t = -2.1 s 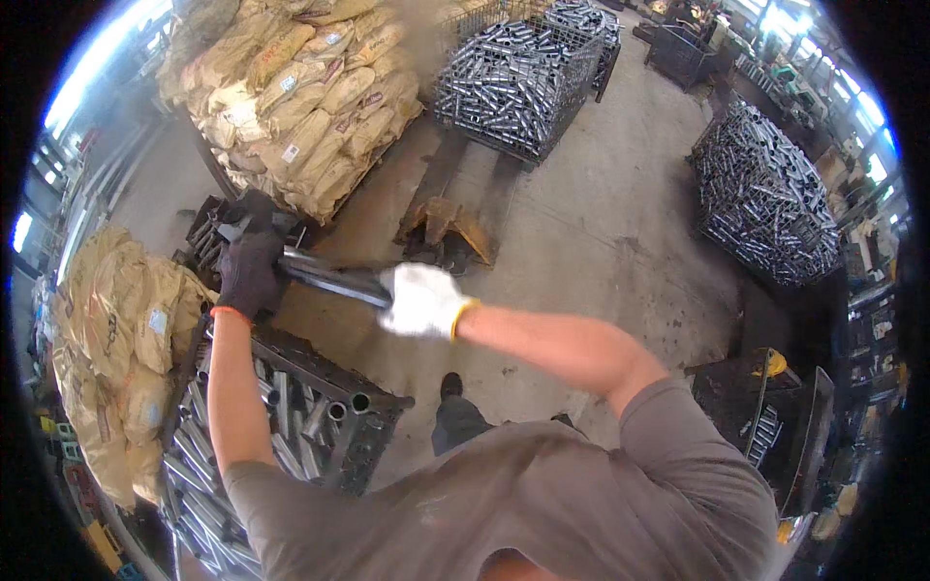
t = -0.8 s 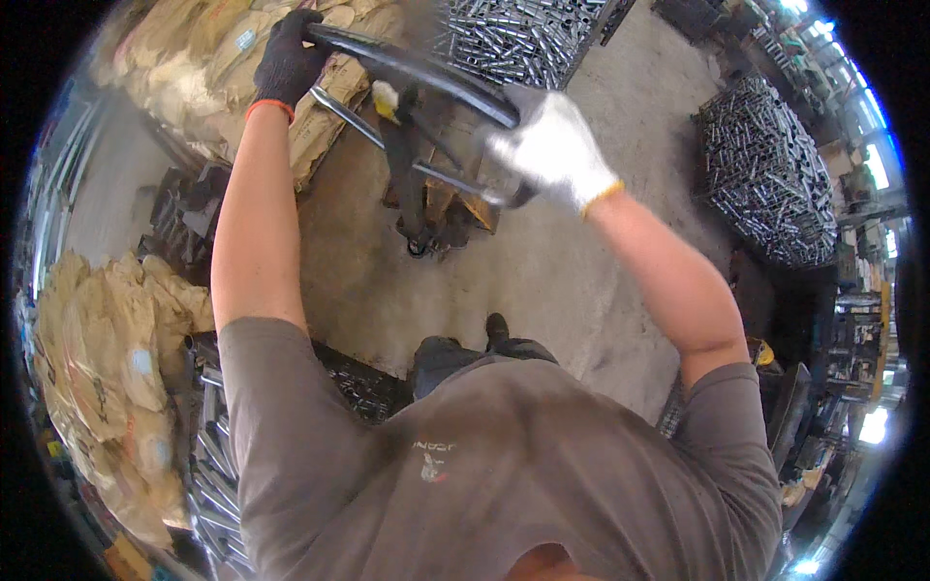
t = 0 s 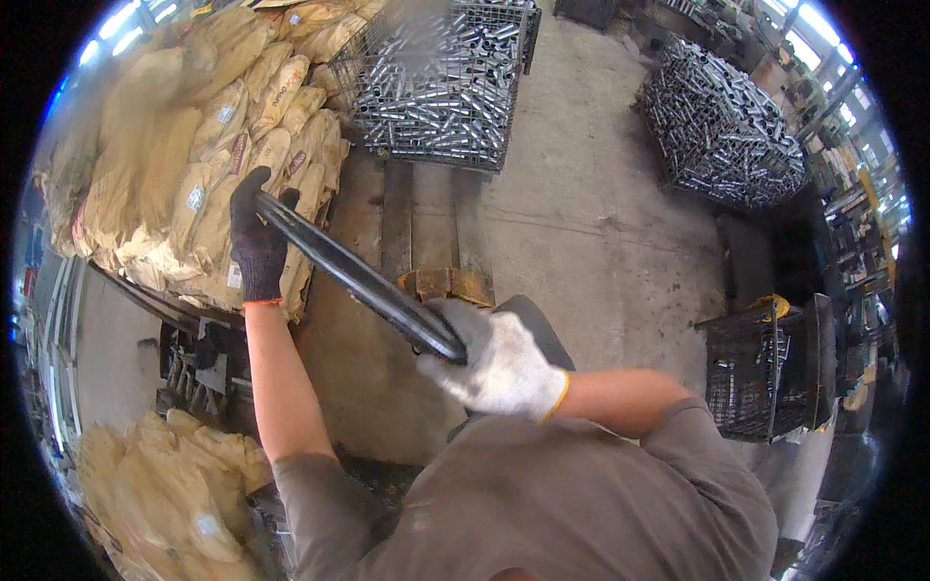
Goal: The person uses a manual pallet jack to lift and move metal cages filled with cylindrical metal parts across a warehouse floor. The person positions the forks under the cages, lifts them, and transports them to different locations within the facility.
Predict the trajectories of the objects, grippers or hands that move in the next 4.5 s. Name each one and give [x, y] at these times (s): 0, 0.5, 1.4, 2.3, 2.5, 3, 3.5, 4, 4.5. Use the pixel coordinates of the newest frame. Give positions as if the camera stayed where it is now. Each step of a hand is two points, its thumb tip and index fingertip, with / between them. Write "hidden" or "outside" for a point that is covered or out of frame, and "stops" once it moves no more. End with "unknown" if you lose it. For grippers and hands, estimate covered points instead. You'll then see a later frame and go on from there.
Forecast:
orange manual pallet jack: [440, 290] [408, 272] [379, 291] [426, 443] [478, 465] [562, 548] [665, 539] outside outside
left hand: [289, 197]/[266, 177] [316, 383]/[309, 377] [243, 348]/[233, 334] [264, 507]/[257, 496] [291, 509]/[279, 500] [682, 545]/[663, 539] [724, 569]/[711, 562] outside outside
right hand: [428, 359]/[438, 330] [524, 188]/[512, 164] [330, 130]/[328, 119] [488, 433]/[472, 417] [452, 329]/[437, 307] [706, 405]/[705, 397] [774, 482]/[773, 477] [760, 529]/[764, 519] [748, 569]/[753, 561]

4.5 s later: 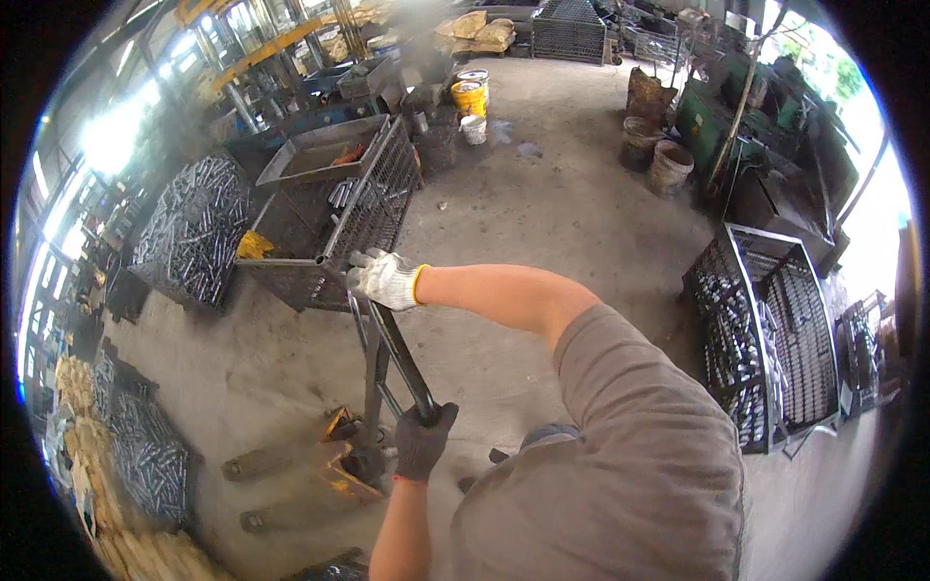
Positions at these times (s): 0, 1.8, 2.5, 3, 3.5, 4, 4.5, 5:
orange manual pallet jack: [353, 453] [542, 520] [521, 560] [430, 551] [345, 575] [283, 544] [229, 535] [205, 566]
left hand: [454, 406]/[441, 418] outside outside outside outside outside outside outside
right hand: [374, 294]/[359, 289] [641, 555]/[615, 550] [461, 527]/[435, 551] outside outside [224, 549]/[201, 539] [248, 565]/[238, 548] [217, 490]/[212, 483]

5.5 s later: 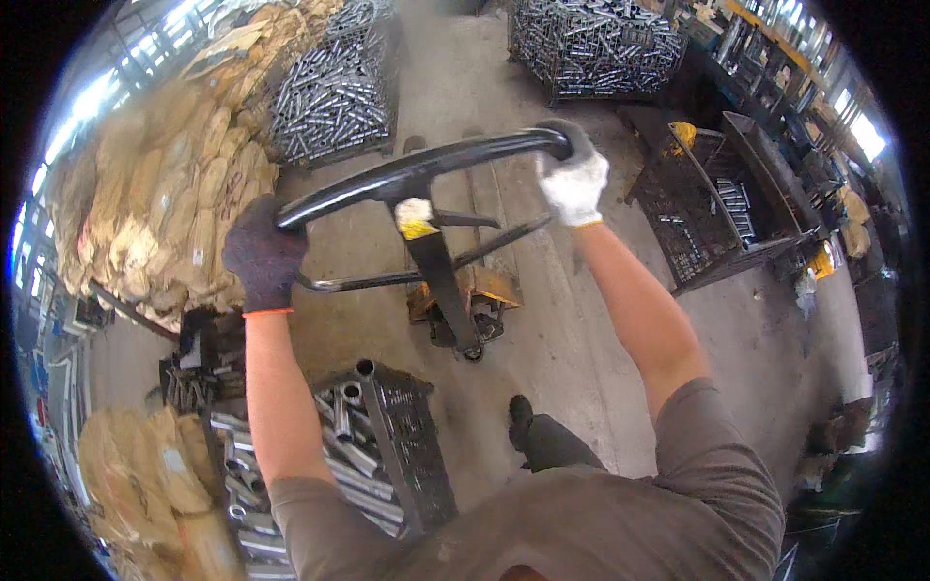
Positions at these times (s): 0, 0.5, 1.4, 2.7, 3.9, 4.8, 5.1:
orange manual pallet jack: [465, 295] [447, 129] [435, 16] outside outside outside outside
left hand: [294, 214]/[282, 211] [310, 73]/[301, 72] outside outside outside outside outside
right hand: [541, 145]/[547, 128] [455, 38]/[460, 32] outside outside outside stops

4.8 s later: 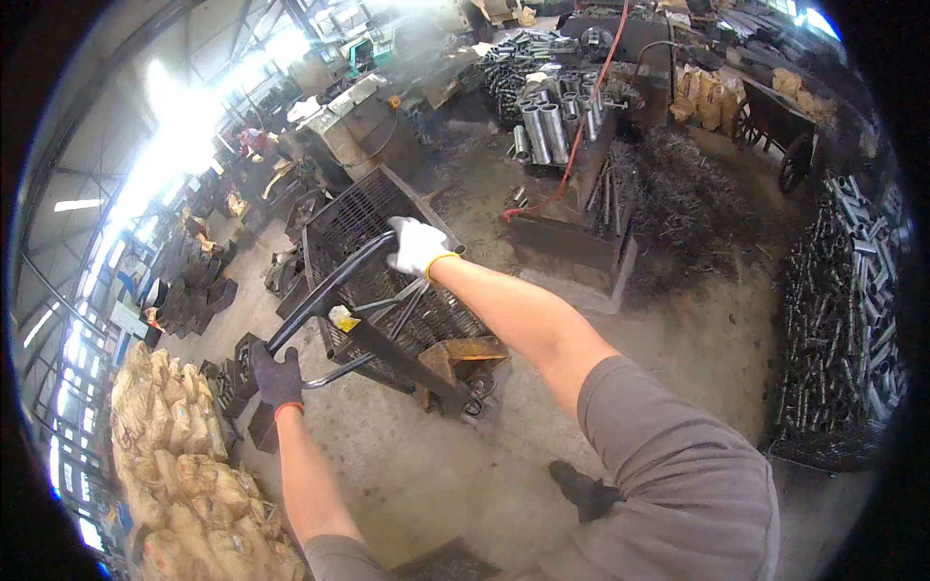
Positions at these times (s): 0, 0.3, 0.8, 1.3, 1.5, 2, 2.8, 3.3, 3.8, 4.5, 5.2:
orange manual pallet jack: [458, 366] [473, 409] [484, 432] [490, 401] [496, 412] [494, 399] [489, 421] [502, 416] [491, 414] [506, 425] [534, 454]
empty dark wire-mesh cage: [385, 276] [385, 276] [385, 276] [434, 313] [442, 320] [430, 309] [428, 333] [432, 326] [423, 325] [438, 343] [474, 389]
left hand: [290, 350]/[264, 343] [386, 453]/[368, 452] [507, 560]/[486, 550] [553, 579]/[537, 569] [443, 519]/[431, 521] [538, 568]/[524, 560] [452, 514]/[433, 517] [499, 544]/[483, 539] [558, 573]/[543, 561] [523, 555]/[511, 548] [531, 569]/[510, 565]
right hand: [389, 259]/[390, 233] [474, 341]/[470, 330] [564, 525]/[558, 519] [614, 527]/[608, 524] [529, 447]/[528, 443] [612, 500]/[608, 496] [543, 443]/[540, 434] [576, 478]/[576, 472] [618, 511]/[615, 503] [588, 486]/[578, 476] [598, 524]/[593, 516]

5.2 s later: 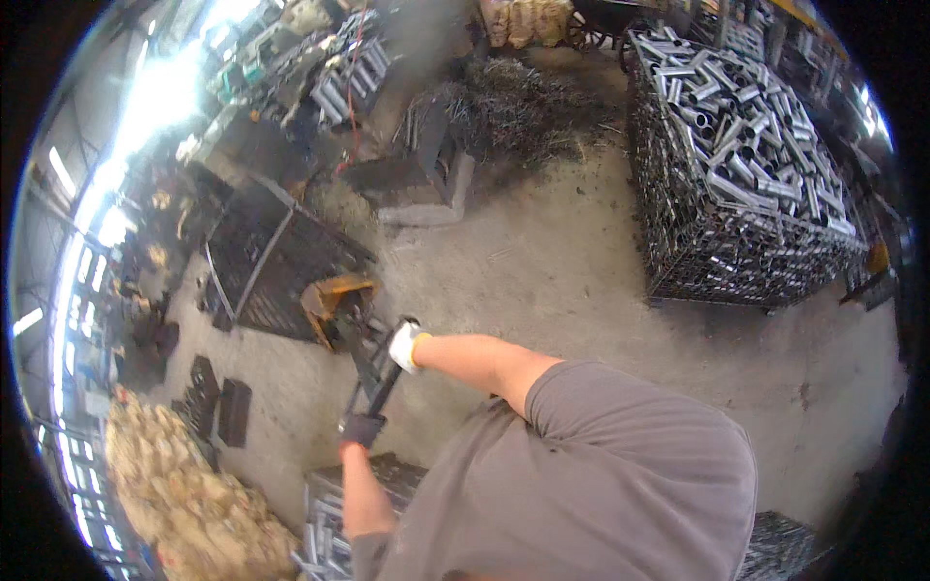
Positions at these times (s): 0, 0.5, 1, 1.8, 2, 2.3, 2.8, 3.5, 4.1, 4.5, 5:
orange manual pallet jack: [341, 308] [398, 297] [472, 326] [643, 352] [674, 368] [741, 381] [820, 381] [868, 390] hidden hidden hidden
empty dark wire-mesh cage: [279, 264] [327, 244] [383, 267] [589, 300] [637, 328] [735, 350] [836, 356] [886, 378] hidden hidden hidden
left hand: [392, 424]/[381, 428] [470, 445]/[453, 450] [552, 449]/[534, 458] [682, 425]/[672, 438] [707, 435]/[694, 447] [765, 428]/[747, 438] [829, 431]/[817, 441] [868, 444]/[860, 454] unknown
right hand: [418, 360]/[414, 356] [507, 367]/[497, 362] [746, 397]/[744, 395] [810, 383]/[809, 381] [818, 382]/[817, 380] [826, 335]/[824, 334] [839, 342]/[837, 340] [872, 337]/[868, 330] [891, 378]/[892, 380] unknown

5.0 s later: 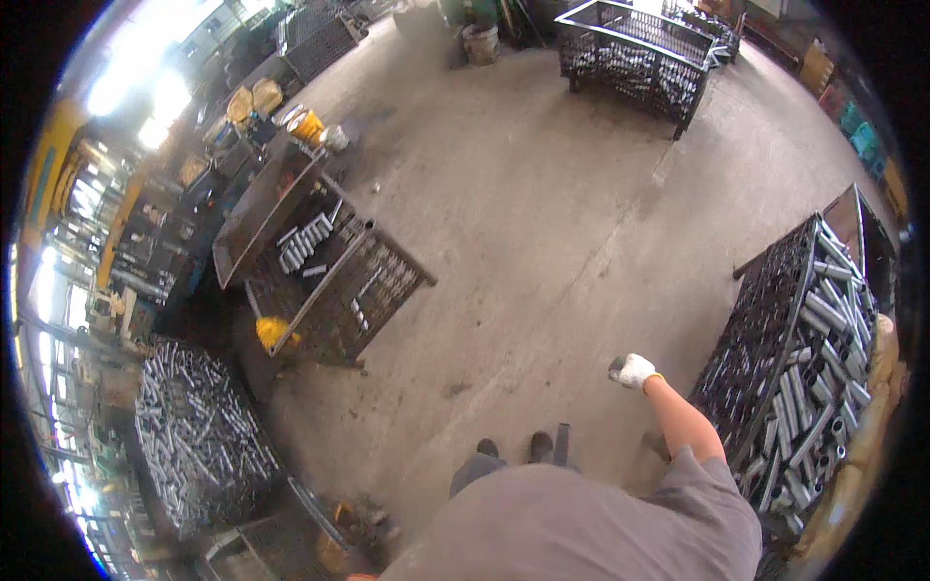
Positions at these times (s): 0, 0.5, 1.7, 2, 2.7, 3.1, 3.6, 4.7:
orange manual pallet jack: [346, 535] [396, 398] [586, 137] [600, 104] [576, 42] [587, 25] [612, 15] [625, 60]
empty dark wire-mesh cage: [254, 556] hidden hidden [581, 75] [559, 18] [563, 6] outside [655, 82]
left hand: [392, 522]/[386, 530] [483, 326]/[471, 341] [609, 135]/[604, 147] [649, 115]/[648, 127] [593, 43]/[593, 53] [599, 19]/[597, 29] [599, 3]/[601, 3] [632, 15]/[634, 7]
right hand: [611, 376]/[616, 373] [708, 334]/[708, 333] [750, 181]/[753, 187] [683, 92]/[684, 96] [614, 58]/[610, 59] [564, 43]/[560, 44] outside [529, 9]/[520, 6]

